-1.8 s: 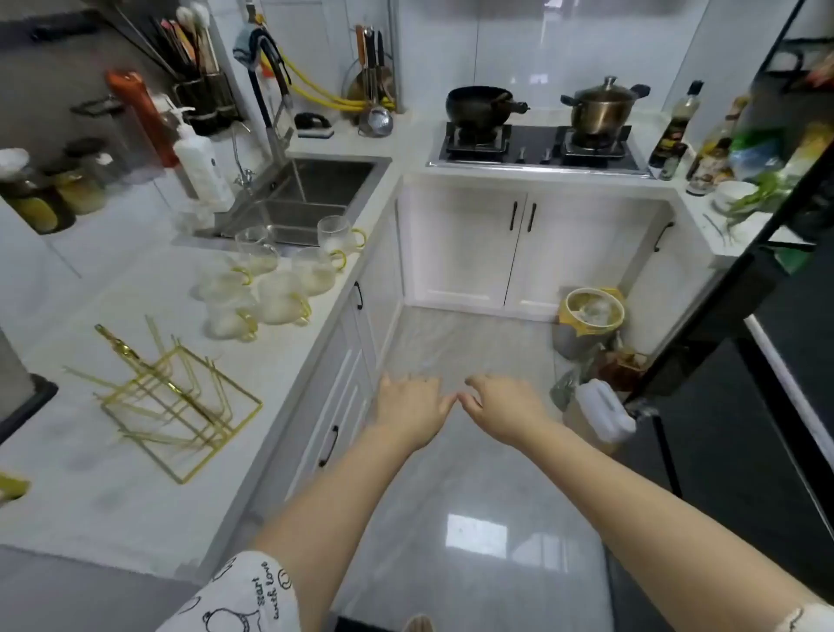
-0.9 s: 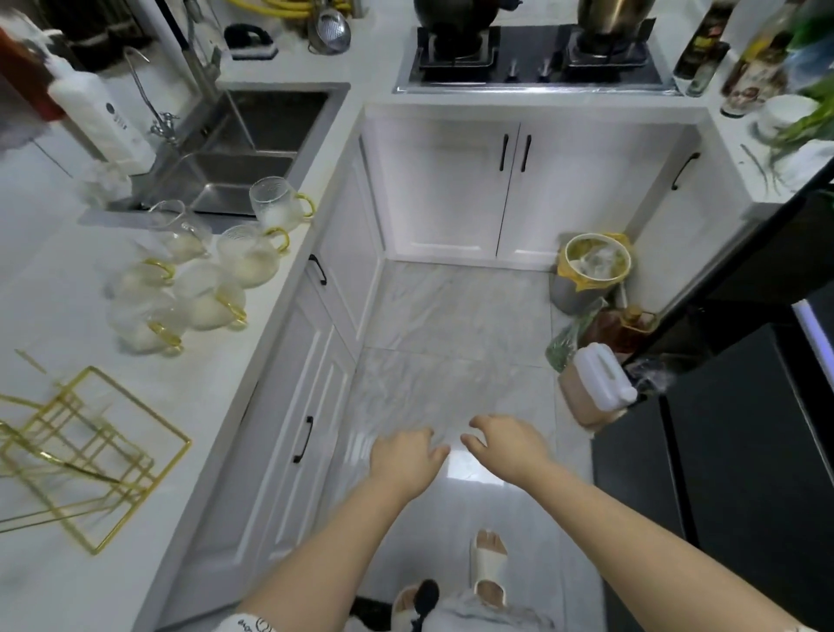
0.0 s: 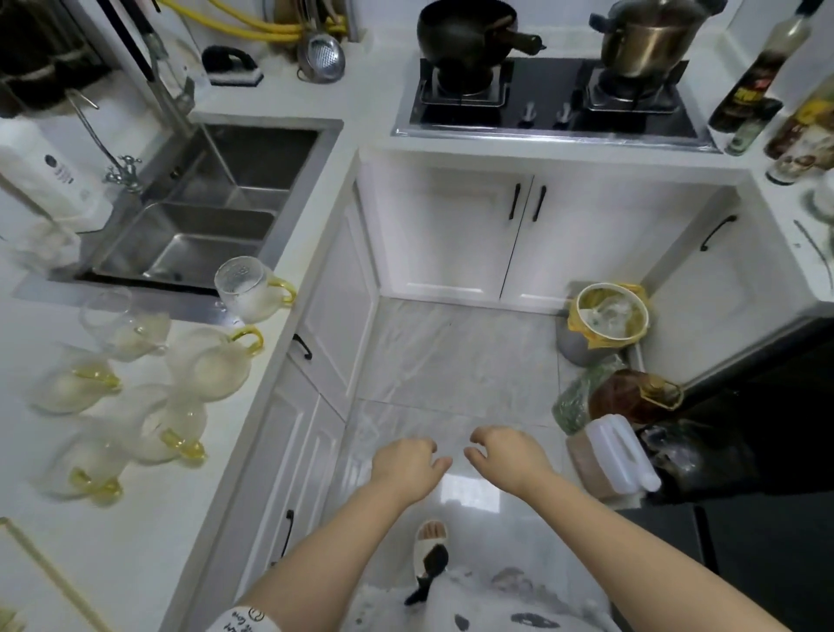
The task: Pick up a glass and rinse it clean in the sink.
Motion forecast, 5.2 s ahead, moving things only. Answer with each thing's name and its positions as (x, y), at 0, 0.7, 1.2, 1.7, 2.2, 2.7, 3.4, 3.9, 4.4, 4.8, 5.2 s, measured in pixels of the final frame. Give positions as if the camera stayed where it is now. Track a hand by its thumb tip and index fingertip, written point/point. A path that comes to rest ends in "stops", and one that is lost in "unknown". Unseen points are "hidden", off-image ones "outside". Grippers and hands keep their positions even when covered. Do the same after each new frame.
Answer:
textured glass mug with yellow handle: (248, 288) (248, 288) (248, 288) (248, 288) (248, 288) (248, 288) (248, 288) (248, 288) (247, 284) (240, 274) (217, 192)
left hand: (447, 452)/(428, 447) (454, 311)/(438, 323) (433, 257)/(420, 271) (404, 216)/(395, 231) (379, 182)/(372, 200) (340, 153)/(337, 171) (258, 174)/(256, 190) (214, 206)/(196, 224) (261, 254)/(224, 297) (253, 254)/(219, 276) (220, 171)/(185, 179)
right hand: (468, 443)/(473, 433) (479, 296)/(485, 302) (456, 242)/(461, 250) (421, 198)/(427, 208) (390, 165)/(396, 174) (337, 144)/(337, 154) (264, 168)/(261, 177) (236, 209)/(214, 221) (256, 254)/(214, 267) (255, 249)/(205, 253) (228, 175)/(207, 176)

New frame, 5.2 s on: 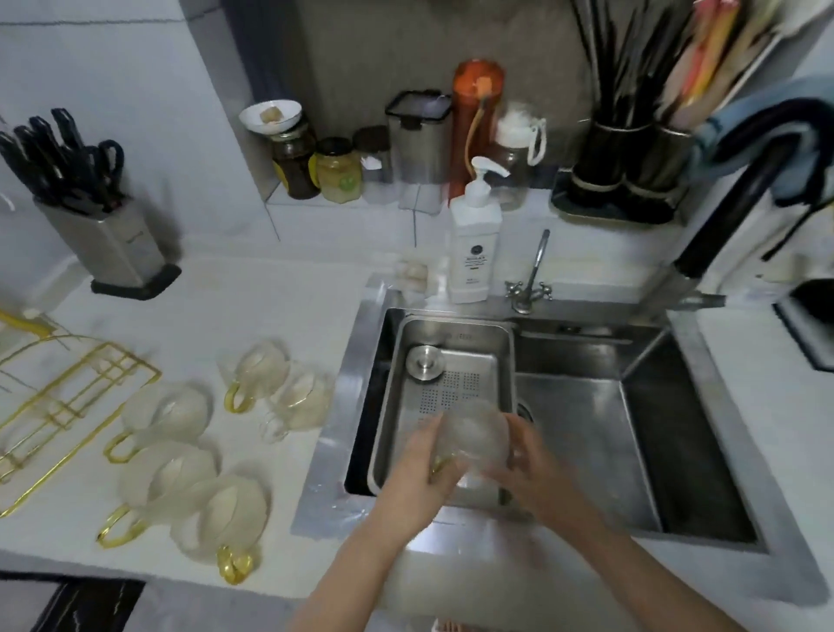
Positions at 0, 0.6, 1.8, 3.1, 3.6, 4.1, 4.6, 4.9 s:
textured glass mug with yellow handle: (472, 439) (606, 421) (594, 417) (625, 344) (619, 349) (622, 352) (606, 353) (616, 359)
metal faucet lever handle: (701, 301) (701, 301) (701, 301) (701, 301) (694, 299) (699, 300) (717, 293) (717, 293)
left hand: (472, 456)/(452, 407) (609, 411)/(592, 394) (629, 373)/(593, 380) (606, 335)/(607, 333) (603, 341)/(608, 339) (605, 341)/(609, 339) (591, 342)/(595, 342) (598, 354)/(606, 353)
right hand: (472, 468)/(488, 421) (623, 436)/(645, 404) (651, 388)/(641, 402) (706, 306)/(716, 307) (708, 303)/(695, 304) (705, 301)/(693, 307) (682, 322)/(686, 331) (634, 381)/(638, 338)

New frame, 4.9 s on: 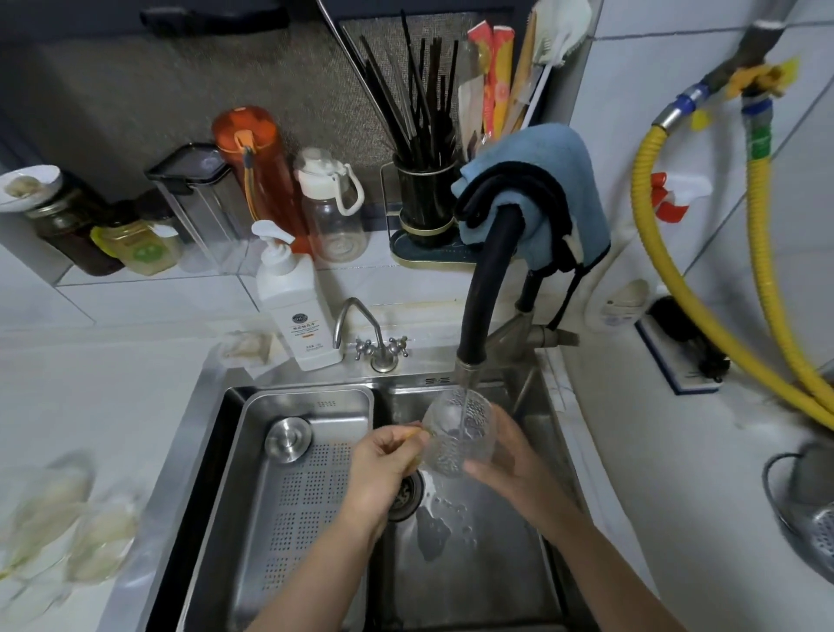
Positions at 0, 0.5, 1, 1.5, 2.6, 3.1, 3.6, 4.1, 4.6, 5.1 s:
textured glass mug with yellow handle: (459, 431) (455, 461) (455, 445) (465, 452) (417, 426) (448, 411) (430, 411) (438, 407) (440, 422) (445, 419)
left hand: (425, 438)/(429, 439) (418, 454)/(422, 460) (419, 428)/(418, 437) (432, 430)/(430, 440) (432, 433)/(397, 386) (450, 399)/(424, 364) (425, 372)/(427, 386) (441, 383)/(424, 367) (432, 379)/(421, 367) (435, 376)/(437, 378)
right hand: (462, 469)/(467, 413) (456, 489)/(464, 441) (453, 466)/(464, 424) (462, 470)/(469, 432) (435, 429)/(423, 431) (471, 419)/(459, 419) (420, 413)/(409, 406) (447, 400)/(437, 409) (437, 413)/(418, 406) (426, 427)/(429, 452)

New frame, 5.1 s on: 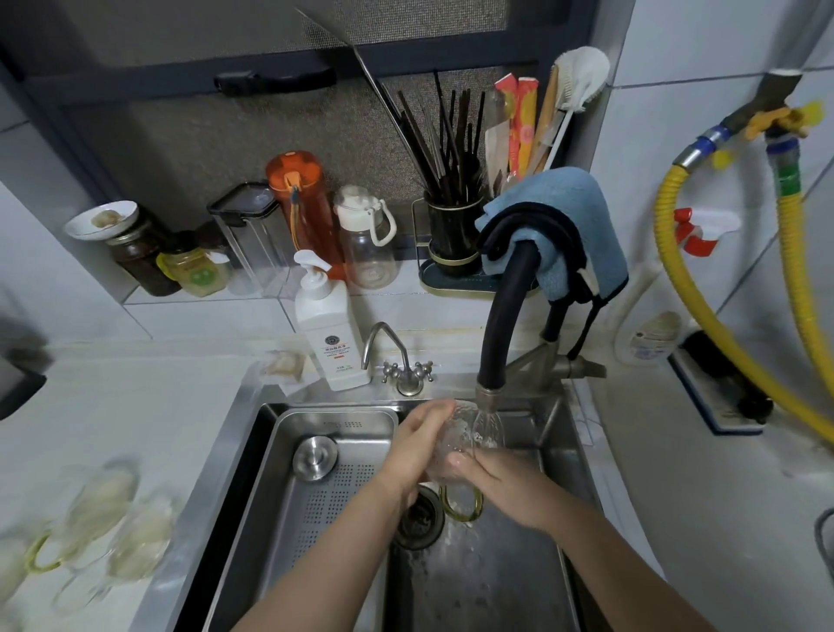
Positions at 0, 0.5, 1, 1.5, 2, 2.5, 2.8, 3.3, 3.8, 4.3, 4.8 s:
left hand: (457, 400)/(459, 402) (470, 409)/(451, 391) (456, 399)/(454, 397) (457, 427)/(460, 413) (459, 408)/(470, 419) (448, 402)/(457, 418) (464, 413)/(446, 396) (472, 408)/(444, 390) (477, 413)/(452, 397) (460, 402)/(471, 414) (446, 393)/(452, 404)
right hand: (446, 450)/(448, 475) (462, 427)/(453, 429) (474, 435)/(455, 424) (471, 429)/(457, 432) (447, 434)/(438, 411) (438, 454)/(425, 423) (473, 422)/(457, 422) (468, 437)/(452, 433) (482, 420)/(466, 423) (451, 439)/(433, 420) (453, 466)/(442, 453)

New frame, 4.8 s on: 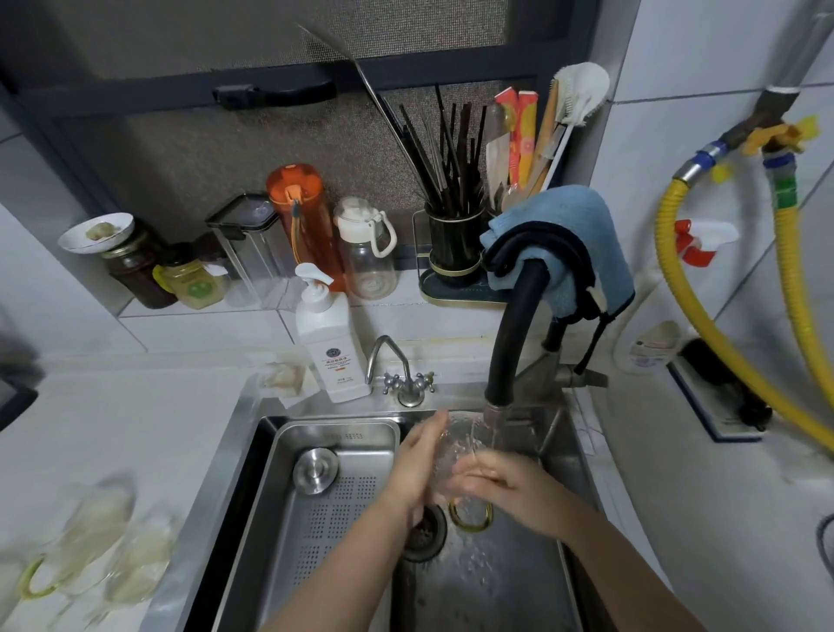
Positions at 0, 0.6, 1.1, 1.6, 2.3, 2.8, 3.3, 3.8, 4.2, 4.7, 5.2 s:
textured glass mug with yellow handle: (467, 456) (468, 453) (481, 460) (462, 460) (486, 477) (491, 468) (495, 480) (466, 465) (488, 485) (477, 478) (451, 483)
left hand: (451, 407)/(456, 417) (481, 428)/(448, 398) (476, 419)/(474, 415) (453, 418)/(456, 422) (458, 450)/(447, 445) (461, 443)/(444, 423) (465, 454)/(451, 441) (456, 461)/(415, 434) (499, 460)/(445, 431) (473, 466)/(433, 433) (457, 458)/(436, 426)
right hand: (460, 481)/(449, 468) (474, 442)/(460, 433) (501, 450)/(482, 459) (465, 454)/(455, 452) (461, 503)/(488, 439) (474, 490)/(494, 442) (482, 493)/(492, 448) (460, 446)/(476, 426) (494, 455)/(496, 467) (480, 460)/(491, 454) (476, 452)/(463, 471)

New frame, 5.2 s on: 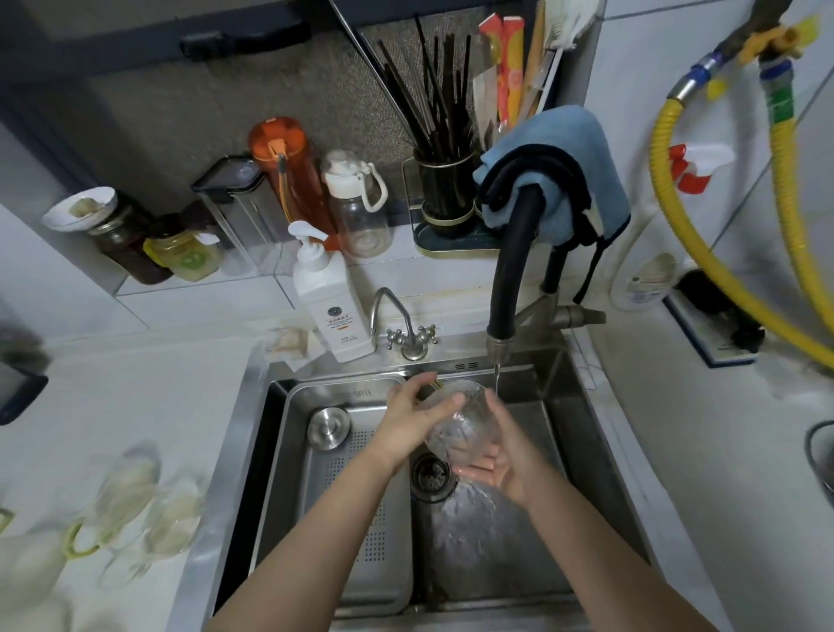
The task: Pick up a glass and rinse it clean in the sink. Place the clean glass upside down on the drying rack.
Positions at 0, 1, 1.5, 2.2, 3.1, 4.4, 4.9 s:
textured glass mug with yellow handle: (460, 422) (488, 389) (509, 379) (489, 390) (442, 469) (210, 612) outside
left hand: (464, 397)/(442, 372) (523, 411)/(468, 347) (544, 402)/(498, 346) (522, 412)/(466, 347) (449, 462)/(418, 410) outside/(176, 608) outside
right hand: (482, 391)/(470, 411) (508, 373)/(490, 362) (583, 328)/(600, 318) (526, 378)/(525, 369) (430, 494)/(479, 429) (217, 624)/(241, 545) outside

